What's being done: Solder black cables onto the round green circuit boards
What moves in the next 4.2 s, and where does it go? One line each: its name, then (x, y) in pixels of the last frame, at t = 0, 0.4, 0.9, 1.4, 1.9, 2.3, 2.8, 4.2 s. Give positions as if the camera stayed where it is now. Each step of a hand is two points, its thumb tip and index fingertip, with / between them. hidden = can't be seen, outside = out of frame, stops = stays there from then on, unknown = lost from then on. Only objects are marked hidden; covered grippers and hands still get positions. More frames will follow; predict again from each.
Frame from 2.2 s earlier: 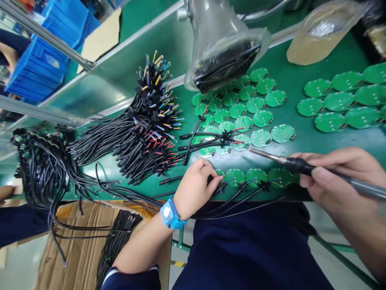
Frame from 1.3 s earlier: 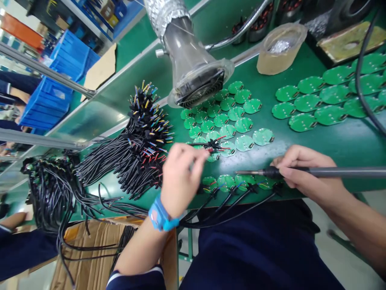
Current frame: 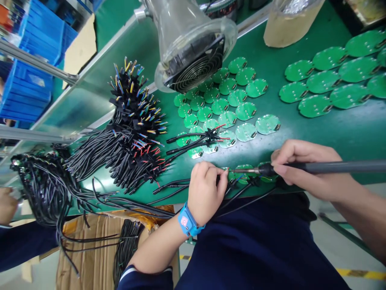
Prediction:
soldering iron: (303, 168) (308, 163) (305, 165) (304, 167) (331, 166) (338, 165) (356, 165) (344, 172)
short black cable with red lead: (193, 147) (193, 147) (193, 147) (193, 147) (193, 147) (203, 141) (212, 170) (213, 170)
left hand: (226, 173)/(224, 176) (227, 174)/(224, 176) (229, 177)/(228, 176) (230, 176)/(228, 178) (231, 176)/(226, 179) (220, 144)/(219, 140) (249, 172)/(248, 173) (250, 171)/(249, 175)
right hand: (275, 169)/(281, 171) (281, 162)/(288, 164) (273, 166)/(279, 169) (276, 168)/(282, 170) (321, 162)/(327, 160) (317, 160)/(320, 155) (316, 162)/(320, 163) (310, 170)/(313, 169)

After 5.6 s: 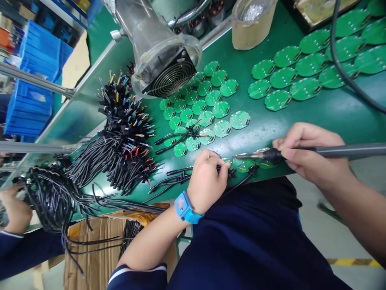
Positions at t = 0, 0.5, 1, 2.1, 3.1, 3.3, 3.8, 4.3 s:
soldering iron: (308, 153) (316, 149) (343, 159) (338, 161) (335, 162) (335, 162) (356, 151) (363, 156)
short black cable with red lead: (180, 142) (183, 132) (208, 164) (209, 168) (209, 167) (209, 167) (209, 166) (212, 162)
left hand: (227, 165)/(228, 171) (196, 123)/(195, 122) (248, 164)/(245, 165) (248, 161)/(245, 167) (245, 159)/(243, 166) (244, 159)/(242, 166) (246, 159)/(242, 166) (204, 139)/(204, 136)
right hand: (279, 151)/(287, 152) (297, 145)/(304, 145) (308, 153)/(317, 156) (309, 159)/(316, 161) (304, 159)/(311, 159) (306, 159)/(313, 161) (346, 148)/(358, 146) (355, 153)/(369, 151)

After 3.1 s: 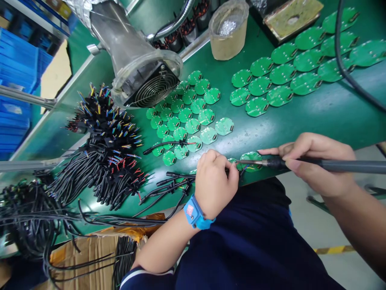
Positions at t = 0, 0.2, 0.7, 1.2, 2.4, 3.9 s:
soldering iron: (309, 164) (308, 165) (324, 154) (330, 158) (356, 161) (362, 160)
short black cable with red lead: (169, 143) (169, 143) (169, 143) (169, 143) (214, 168) (217, 168)
left hand: (232, 165)/(230, 172) (231, 165)/(230, 172) (233, 165)/(230, 171) (192, 146)/(192, 144) (253, 156)/(250, 161) (258, 160)/(255, 166)
right hand: (283, 163)/(288, 163) (284, 163)/(290, 165) (316, 152)/(325, 150) (323, 156)/(334, 154) (317, 157)/(321, 157) (339, 156)/(346, 159)

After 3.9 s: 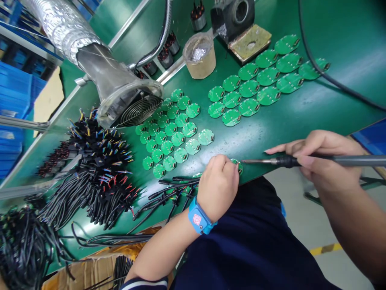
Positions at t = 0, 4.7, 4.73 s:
left hand: (237, 167)/(236, 172) outside outside

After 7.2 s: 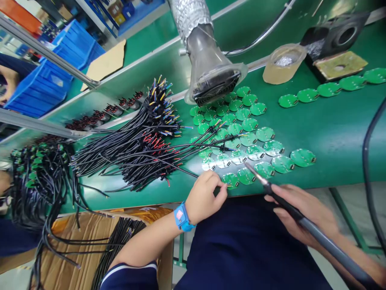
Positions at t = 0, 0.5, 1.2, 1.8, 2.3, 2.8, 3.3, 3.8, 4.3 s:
soldering iron: (296, 214) (292, 223) (286, 228) (280, 234) (298, 211) (291, 208) (290, 212) (319, 186) (328, 201)
long black cable with colored leads: hidden hidden hidden hidden hidden hidden hidden (199, 150) (195, 160)
left hand: (225, 186)/(224, 190) (226, 188)/(226, 190) (226, 188)/(226, 189) (227, 188)/(226, 188) (227, 187)/(226, 188) (227, 184)/(227, 187) (227, 182)/(228, 185) (230, 165)/(227, 163) (242, 167)/(242, 165)
right hand: (274, 205)/(265, 188) (268, 209)/(265, 206) (270, 217)/(263, 214) (260, 215)/(255, 212) (275, 204)/(274, 197) (265, 198)/(263, 194) (266, 204)/(265, 198) (295, 178)/(298, 173) (301, 194)/(307, 189)

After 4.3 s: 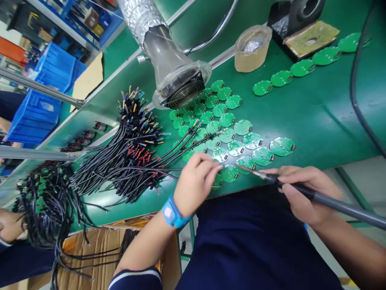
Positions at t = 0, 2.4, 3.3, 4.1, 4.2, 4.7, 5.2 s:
soldering iron: (305, 193) (293, 221) (281, 219) (315, 188) (315, 187) (333, 199) (324, 212)
long black cable with colored leads: (172, 169) (179, 178) (178, 177) (169, 174) stops
long black cable with colored leads: (182, 151) (182, 151) (182, 151) (178, 154) (179, 152) (183, 153) (187, 175)
left hand: (220, 168)/(220, 166) (228, 177)/(227, 182) (226, 175)/(226, 180) (216, 134)/(215, 132) (218, 132)/(217, 131) (226, 139)/(224, 141) (245, 173)/(244, 175)
right hand: (281, 187)/(283, 183) (268, 206)/(263, 201) (257, 202)/(255, 202) (295, 181)/(299, 177) (295, 181)/(300, 177) (306, 193)/(311, 185) (297, 201)/(295, 197)

